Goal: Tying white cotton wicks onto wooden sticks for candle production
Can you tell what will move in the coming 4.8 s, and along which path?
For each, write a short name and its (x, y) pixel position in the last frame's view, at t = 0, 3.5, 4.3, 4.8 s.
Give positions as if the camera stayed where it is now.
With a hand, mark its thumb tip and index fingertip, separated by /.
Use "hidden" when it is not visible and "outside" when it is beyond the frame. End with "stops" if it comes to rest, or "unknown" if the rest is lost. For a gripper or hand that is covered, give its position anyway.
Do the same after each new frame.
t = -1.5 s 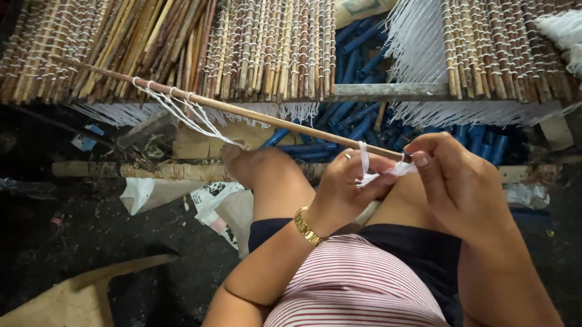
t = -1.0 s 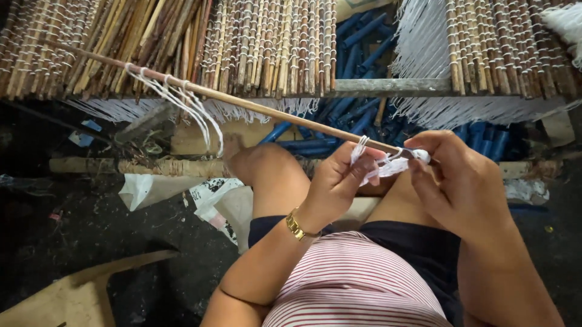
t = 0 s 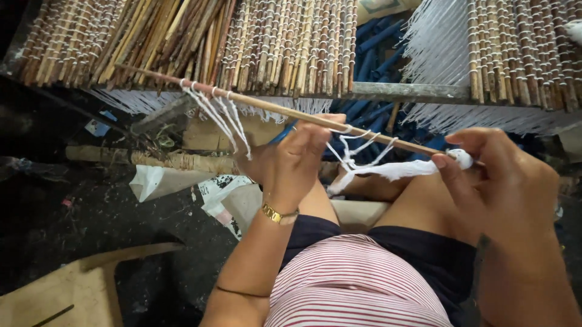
long wooden stick with looped wicks: (286, 112) (320, 118) (225, 82) (220, 81)
bundle of white cotton wicks: (407, 169) (424, 167) (418, 181) (404, 179)
left hand: (327, 136)/(340, 131) (391, 152)/(412, 135) (409, 183)/(408, 175) (385, 166)/(391, 167)
right hand: (439, 157)/(457, 142) (455, 159)/(448, 144) (438, 165)/(433, 160) (411, 171)/(424, 162)

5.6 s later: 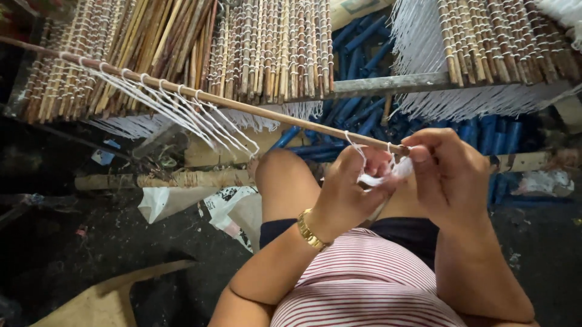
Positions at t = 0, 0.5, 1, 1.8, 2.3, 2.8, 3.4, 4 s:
long wooden stick with looped wicks: (207, 96) (219, 80) (204, 102) (204, 97) (201, 94) (203, 94) (216, 93) (233, 102)
bundle of white cotton wicks: (397, 170) (394, 162) (393, 159) (383, 172) (376, 165) (384, 170) (385, 172) (392, 171)
left hand: (398, 183)/(382, 165) (365, 161)/(374, 153) (374, 163)/(384, 156) (357, 156)/(365, 149) (337, 148)/(340, 153) (354, 152)/(370, 151) (362, 159)/(373, 151) (320, 145)/(315, 145)
right hand: (417, 150)/(409, 145) (406, 142)/(417, 140) (384, 151)/(408, 140) (390, 149)/(411, 154) (410, 147)/(409, 145) (409, 153)/(403, 146) (395, 153)/(411, 151) (419, 154)/(430, 152)

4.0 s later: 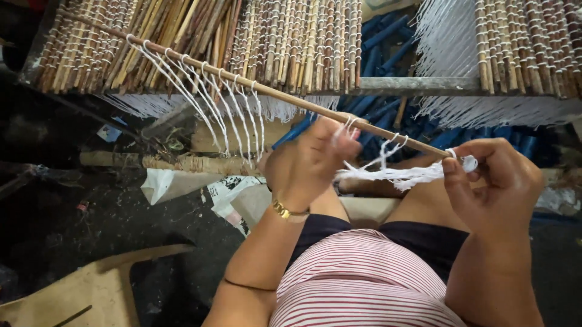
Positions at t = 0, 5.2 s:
long wooden stick with looped wicks: (259, 88) (340, 74)
bundle of white cotton wicks: (416, 174) (444, 156)
left hand: (348, 141)/(342, 140) (331, 144)/(339, 140)
right hand: (448, 158)/(460, 157) (498, 127)/(485, 122)

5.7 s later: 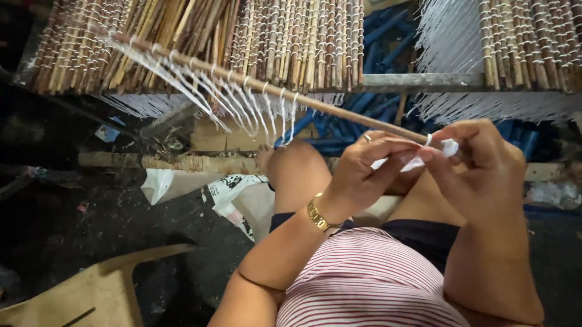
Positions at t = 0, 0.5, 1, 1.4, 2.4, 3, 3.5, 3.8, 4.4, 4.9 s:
long wooden stick with looped wicks: (268, 89) (236, 85) (236, 77) (232, 67) (225, 76) (290, 75) (343, 54) (252, 76) (243, 62) (236, 61)
bundle of white cotton wicks: (418, 160) (407, 164) (416, 163) (426, 163) (415, 166) (429, 147) (457, 146) (433, 155) (424, 163) (425, 153)
left hand: (403, 153)/(417, 151) (373, 143)/(383, 146) (378, 141)/(383, 144) (413, 169)/(419, 159) (353, 129)/(368, 156) (317, 108)/(327, 132) (351, 160)/(355, 161) (424, 154)/(427, 143) (389, 154)/(396, 140) (410, 164)/(398, 149)
right hand: (428, 147)/(442, 142) (450, 140)/(442, 139) (445, 151)/(439, 142) (453, 149)/(439, 138) (430, 146)/(426, 139) (459, 127)/(460, 119) (507, 109)/(487, 106) (465, 136)/(449, 126) (451, 145)/(443, 135) (448, 146)/(440, 135)

